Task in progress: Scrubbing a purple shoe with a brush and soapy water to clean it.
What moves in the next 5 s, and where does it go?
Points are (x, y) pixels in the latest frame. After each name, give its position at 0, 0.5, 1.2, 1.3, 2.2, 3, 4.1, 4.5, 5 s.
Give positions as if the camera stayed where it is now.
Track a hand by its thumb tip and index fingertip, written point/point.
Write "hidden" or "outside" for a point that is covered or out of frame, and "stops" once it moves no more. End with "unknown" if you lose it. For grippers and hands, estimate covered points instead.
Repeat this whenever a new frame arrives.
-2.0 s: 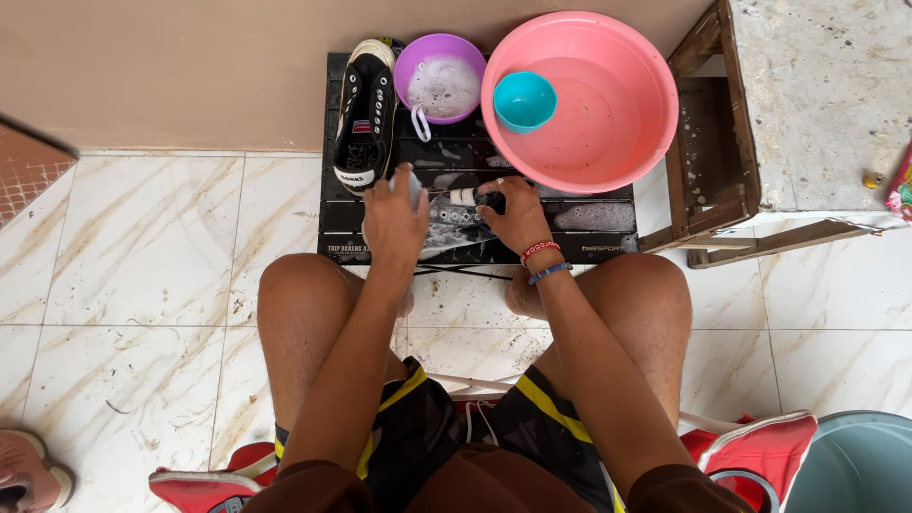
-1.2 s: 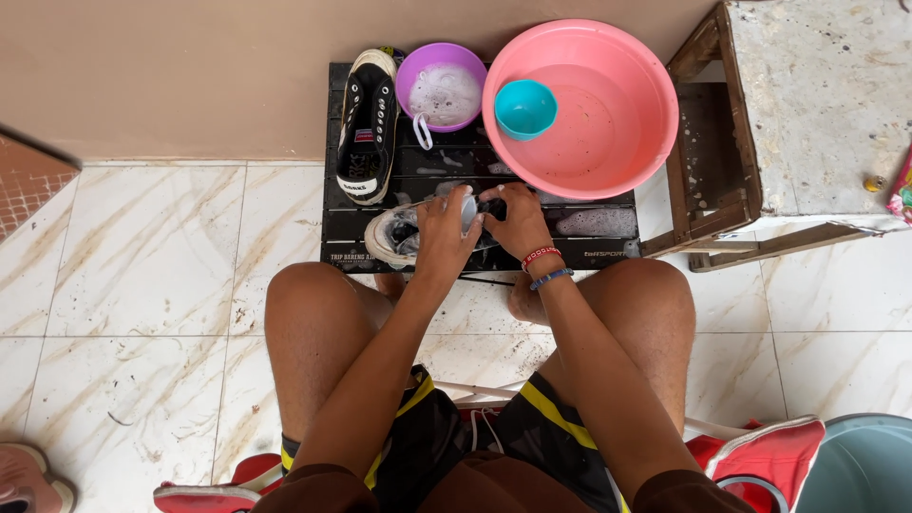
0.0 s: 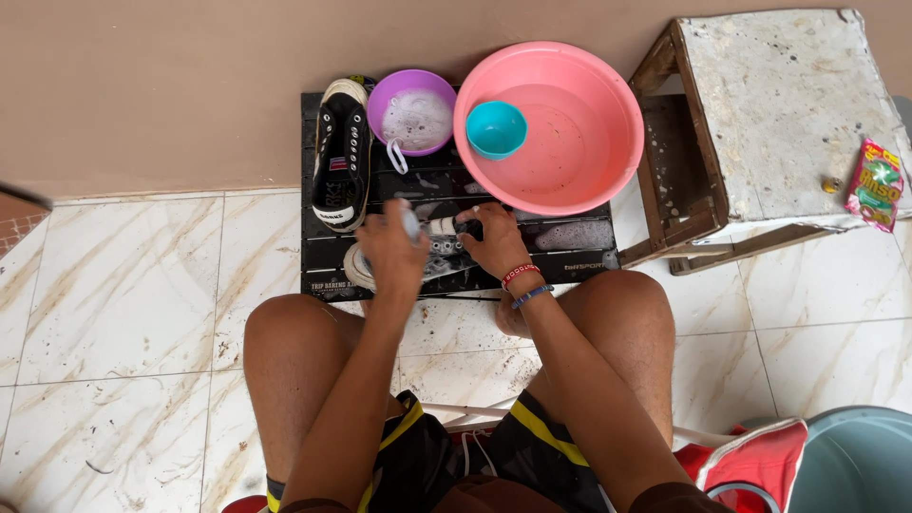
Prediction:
pale blue and white scrub brush: (408, 224) (418, 223) (443, 231) (422, 230) (444, 234) (396, 223) (441, 238) (423, 234) (435, 238)
left hand: (422, 237)/(406, 207) (429, 238)/(412, 208) (455, 239)/(438, 209) (433, 239)/(417, 211) (461, 241)/(443, 214) (407, 237)/(387, 209) (454, 251)/(443, 224) (434, 248)/(421, 219) (445, 252)/(434, 223)

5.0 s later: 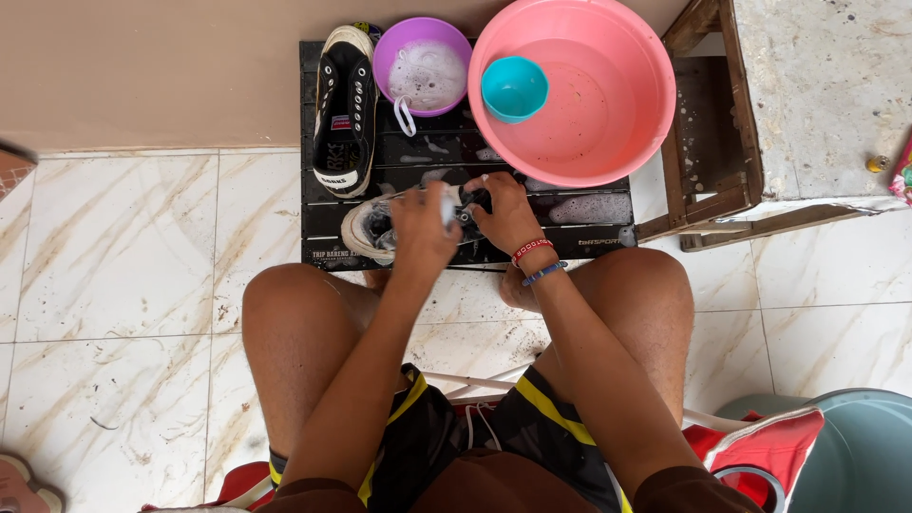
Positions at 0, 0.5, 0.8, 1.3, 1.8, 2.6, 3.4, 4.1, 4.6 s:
pale blue and white scrub brush: (445, 208) (431, 205) (410, 203) (417, 196) (443, 188) (446, 185) stops
left hand: (454, 224)/(444, 192) (443, 223)/(430, 192) (421, 218)/(401, 188) (431, 213)/(411, 183) (466, 200)/(442, 174) (464, 191)/(437, 166) (466, 184)/(435, 159) (471, 193)/(453, 174) (469, 189)/(451, 170)
right hand: (471, 207)/(465, 186) (471, 207)/(465, 186) (470, 208)/(464, 188) (477, 199)/(463, 188) (490, 195)/(480, 161) (490, 221)/(504, 197) (500, 194)/(494, 195) (499, 202)/(507, 194) (503, 196)/(506, 191)

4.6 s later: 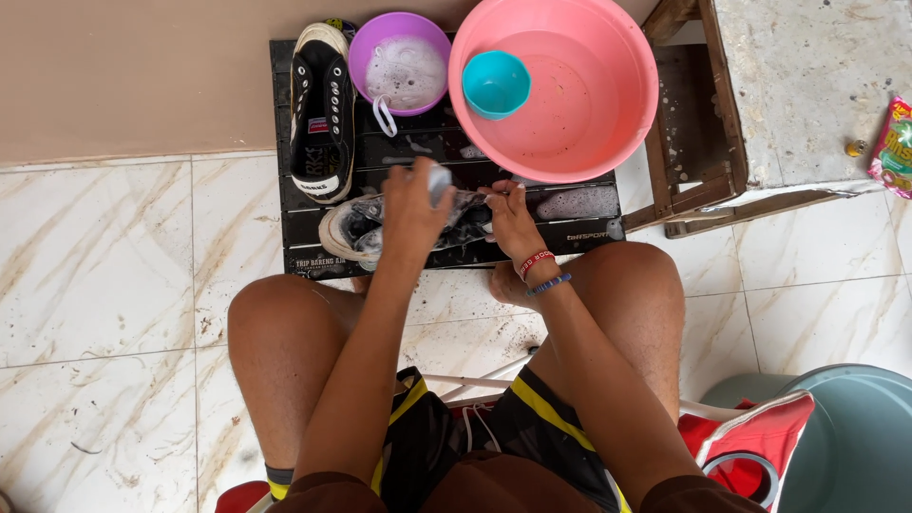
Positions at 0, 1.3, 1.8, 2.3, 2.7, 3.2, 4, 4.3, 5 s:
pale blue and white scrub brush: (436, 182) (450, 188) (449, 190) (440, 187) (390, 181) (412, 183) (426, 185) (430, 185) (410, 183)
left hand: (455, 191)/(436, 172) (468, 199)/(460, 172) (467, 200)/(457, 176) (458, 197)/(448, 172) (401, 186)/(386, 164) (425, 190)/(411, 167) (438, 189)/(428, 166) (444, 190)/(432, 166) (423, 180)/(411, 168)
right hand: (490, 195)/(493, 189) (475, 187)/(502, 174) (481, 187)/(503, 173) (483, 188)/(500, 176) (483, 188)/(494, 176) (481, 187)/(485, 178) (481, 187)/(487, 176) (478, 188)/(492, 176) (482, 190)/(484, 181)

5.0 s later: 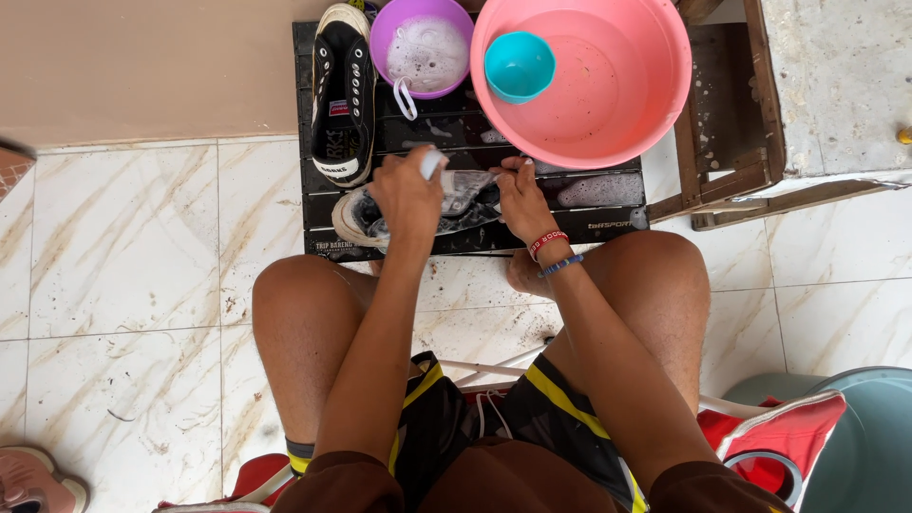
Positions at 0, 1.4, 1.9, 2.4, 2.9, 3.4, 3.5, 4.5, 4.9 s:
pale blue and white scrub brush: (430, 168) (437, 177) (441, 177) (395, 162) (419, 167) (431, 175) (433, 180) (412, 177) (412, 179)
left hand: (443, 165)/(432, 153) (450, 179)/(434, 163) (453, 163)/(438, 157) (363, 138)/(376, 132) (420, 147)/(405, 138) (439, 157)/(420, 142) (442, 162)/(421, 147) (418, 155)/(400, 145) (422, 156)/(393, 136)
right hand: (503, 176)/(505, 167) (506, 174)/(504, 165) (501, 173)/(501, 164) (495, 176)/(494, 161) (482, 189)/(477, 178) (479, 223)/(481, 201) (481, 219)/(480, 203) (475, 225)/(467, 207) (460, 204)/(471, 197)

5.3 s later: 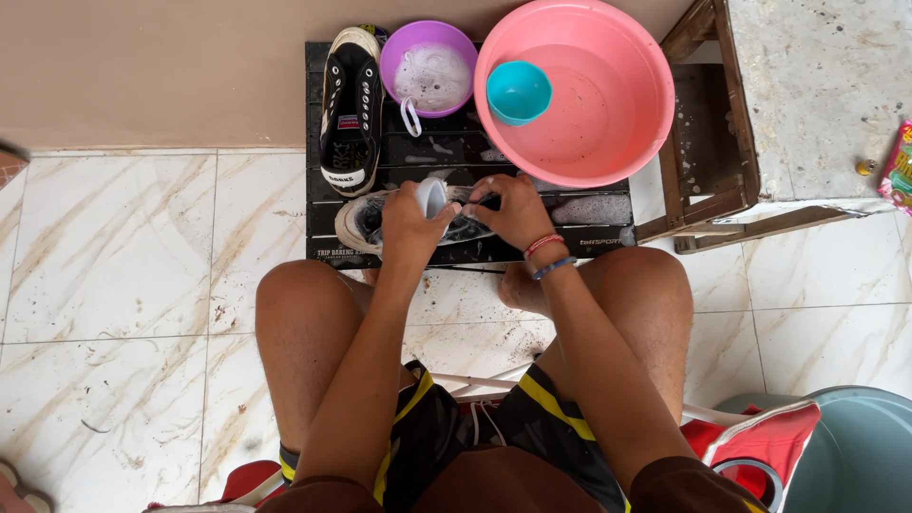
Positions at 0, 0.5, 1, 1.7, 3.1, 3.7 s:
pale blue and white scrub brush: (432, 198) (433, 197) (458, 205) (463, 207) (450, 218) (457, 218)
left hand: (454, 199)/(420, 184) (455, 201)/(415, 180) (474, 219)/(447, 186) (469, 220)/(463, 195) (448, 233)/(448, 212) (457, 239)/(464, 214)
right hand: (467, 211)/(473, 202) (486, 215)/(482, 200) (487, 209)/(482, 191) (489, 201)/(488, 189) (486, 199)/(488, 187) (482, 196)/(484, 193)

